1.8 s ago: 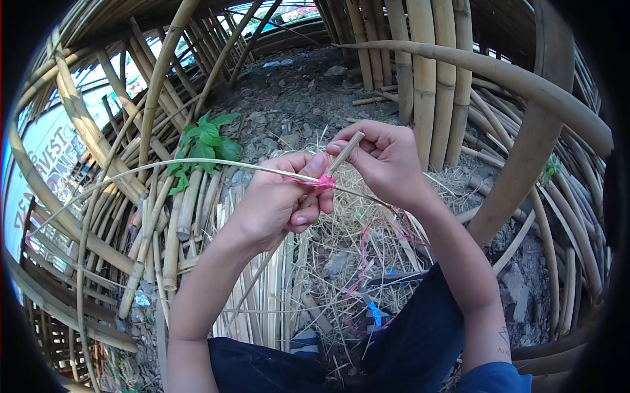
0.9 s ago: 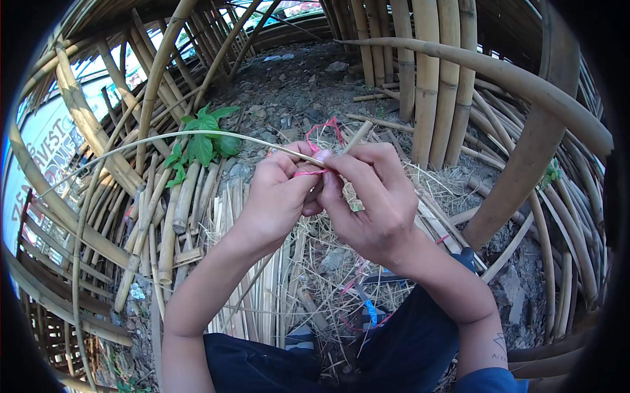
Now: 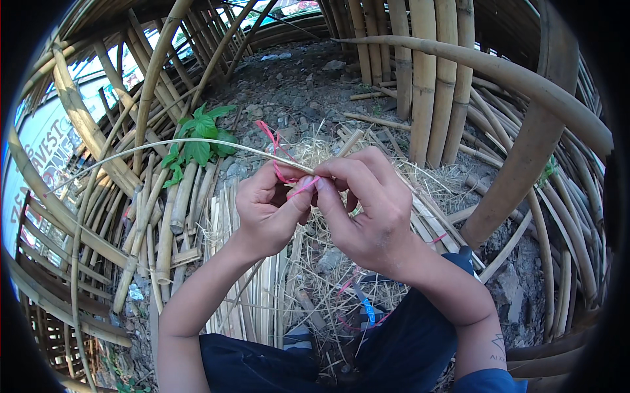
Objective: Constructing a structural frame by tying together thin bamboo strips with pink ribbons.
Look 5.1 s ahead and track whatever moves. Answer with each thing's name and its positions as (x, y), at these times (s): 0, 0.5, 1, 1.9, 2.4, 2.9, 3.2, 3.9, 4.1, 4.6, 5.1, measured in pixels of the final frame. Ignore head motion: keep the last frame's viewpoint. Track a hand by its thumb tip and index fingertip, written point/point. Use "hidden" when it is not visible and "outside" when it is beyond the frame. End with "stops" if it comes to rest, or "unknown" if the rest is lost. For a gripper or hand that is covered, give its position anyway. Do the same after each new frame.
crossed bamboo strip frame: (301, 167) (301, 173) (304, 168) (304, 158) (303, 160) (288, 146) (296, 152) (271, 140) (262, 136) (278, 138) (267, 124)
pink ribbon: (293, 179) (289, 181) (295, 180) (309, 174) (307, 175) (302, 159) (304, 166) (375, 136) (352, 136) (333, 135) (234, 158)
left hand: (309, 187)/(308, 174) (305, 187)/(307, 175) (302, 187)/(313, 179) (284, 170)/(317, 169) (308, 177)/(318, 170) (286, 153)/(300, 153) (295, 165)/(304, 162) (282, 157)/(280, 148) (275, 158)/(270, 142) (292, 158)/(298, 160) (286, 135)/(285, 162)
right hand: (328, 184)/(329, 169) (326, 190)/(323, 173) (332, 186)/(331, 170) (343, 200)/(335, 173) (331, 186)/(339, 174) (322, 208)/(328, 170) (310, 194)/(316, 170) (426, 113)/(430, 123) (413, 126)/(424, 124) (373, 119)/(358, 149) (184, 249)/(190, 244)

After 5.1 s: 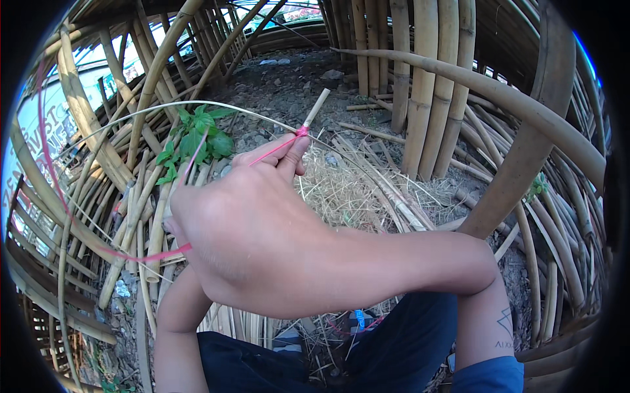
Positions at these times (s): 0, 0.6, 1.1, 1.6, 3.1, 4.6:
crossed bamboo strip frame: (287, 127) (266, 136) (293, 147) (280, 139) (290, 151) (298, 158)
pink ribbon: (266, 155) (199, 299) (299, 122) (299, 159) (308, 163) (313, 167)
left hand: (305, 139)/(300, 165) (286, 156)/(286, 161) (307, 165)/(314, 162) (293, 159)/(304, 161) (306, 172)/(310, 159) (304, 171)/(317, 160)
right hand: (207, 240)/(214, 235) (200, 233)/(210, 216) (285, 90)/(290, 92) (303, 179)/(305, 186) (293, 233)/(287, 214) (393, 146)/(409, 151)

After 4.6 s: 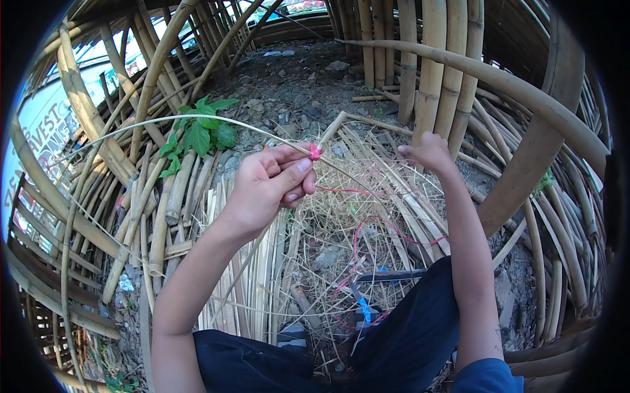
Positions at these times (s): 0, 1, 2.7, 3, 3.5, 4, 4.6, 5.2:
crossed bamboo strip frame: (299, 148) (300, 155) (312, 172) (327, 180) (327, 178) (325, 172) (326, 177) (330, 179)
pink ribbon: (316, 157) (315, 161) (330, 166) (346, 176) (345, 170) (339, 166) (344, 174) (347, 175)
left hand: (306, 162)/(320, 150) (306, 167)/(317, 153) (334, 168)/(341, 163) (338, 175)/(346, 170) (334, 184)/(347, 163) (333, 176)/(343, 165) (332, 185)/(344, 175) (333, 185)/(346, 169)
right hand: (398, 136)/(414, 142) (314, 214)/(315, 212) (339, 194)/(337, 187) (358, 157)/(362, 162) (365, 150)/(364, 154) (387, 101)/(375, 110) (356, 167)/(347, 172) (349, 169)/(333, 160)

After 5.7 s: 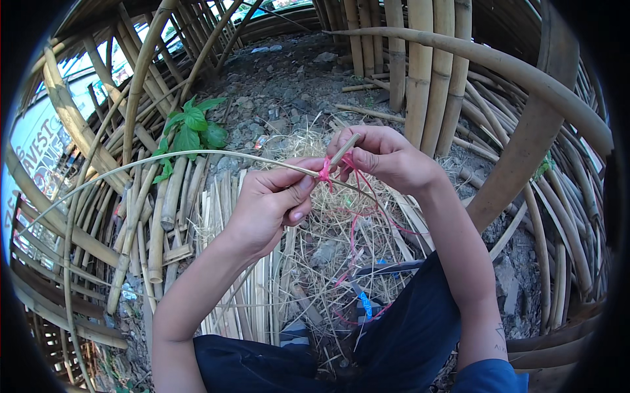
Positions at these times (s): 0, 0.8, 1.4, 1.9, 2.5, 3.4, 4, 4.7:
crossed bamboo strip frame: (309, 172) (309, 173) (310, 173) (312, 175) (313, 186) (297, 174) (291, 160) (293, 166)
pink ribbon: (330, 170) (330, 170) (334, 171) (336, 173) (354, 155) (316, 182) (306, 170) (311, 171)
left hand: (312, 180)/(327, 164) (313, 183)/(330, 166) (313, 182)/(328, 163) (317, 183)/(331, 164) (312, 192)/(330, 172) (311, 184)/(321, 177) (295, 166)/(308, 163) (306, 181)/(300, 170)
right hand: (349, 156)/(340, 160) (335, 157)/(327, 164) (336, 166)/(316, 146) (330, 160)/(332, 155) (382, 107)/(385, 107) (363, 120)/(364, 117) (296, 184)/(285, 166) (311, 185)/(288, 188)

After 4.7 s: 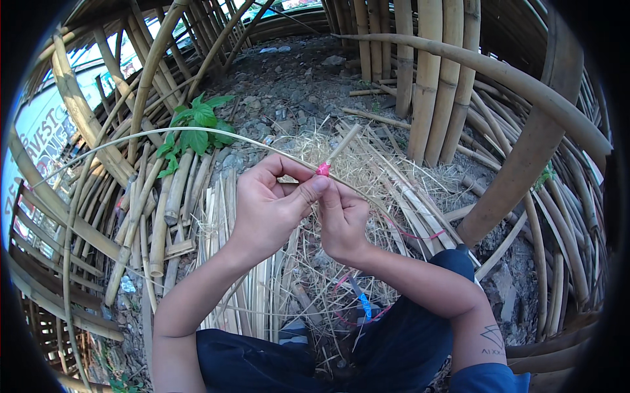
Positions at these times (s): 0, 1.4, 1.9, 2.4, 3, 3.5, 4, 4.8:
crossed bamboo strip frame: (307, 165) (304, 148) (323, 166) (314, 173) (321, 185) (317, 183) (311, 174) (314, 172)
pink ribbon: (323, 171) (318, 169) (330, 177) (326, 181) (334, 188) (330, 187) (320, 178) (324, 180)
left hand: (319, 180)/(314, 170) (311, 162)/(316, 165) (333, 180)/(333, 183) (314, 177)/(331, 198) (321, 173)/(332, 165) (323, 178)/(325, 185) (310, 179)/(315, 176) (305, 174)/(320, 175)
right hand: (322, 184)/(300, 186) (318, 208)/(316, 195) (313, 216)/(306, 206) (356, 183)/(357, 180) (331, 171)/(328, 171) (386, 138)/(398, 113) (337, 206)/(331, 187) (336, 197)/(334, 184)

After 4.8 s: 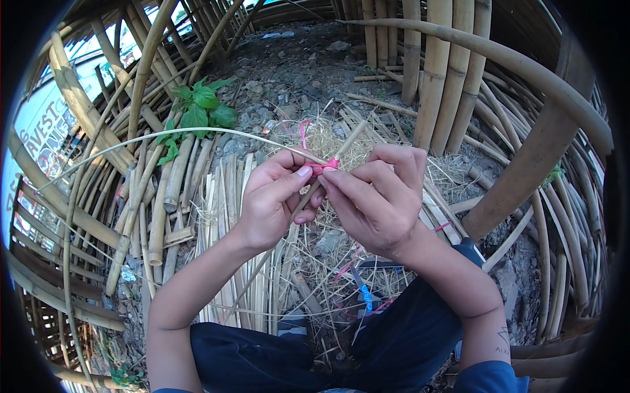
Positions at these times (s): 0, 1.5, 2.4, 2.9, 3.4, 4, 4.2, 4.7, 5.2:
crossed bamboo strip frame: (315, 158) (320, 158) (324, 154) (318, 152) (312, 152) (300, 149) (301, 150) (315, 159) (322, 158)
pink ribbon: (325, 167) (333, 165) (338, 160) (333, 157) (331, 174) (371, 143) (359, 145) (367, 135) (316, 107)
left hand: (305, 160)/(322, 162) (321, 166)/(336, 171) (323, 162)/(331, 166) (318, 159)/(324, 164) (314, 160)/(319, 166) (300, 154)/(308, 160) (299, 156)/(308, 160) (321, 168)/(318, 162) (331, 176)/(335, 188)
right hand: (338, 186)/(337, 172) (352, 188)/(349, 176) (352, 167)/(357, 156) (346, 175)/(341, 162) (348, 190)/(371, 185) (427, 93)/(430, 104) (388, 142)/(417, 132) (419, 105)/(444, 123) (296, 22)/(343, 20)

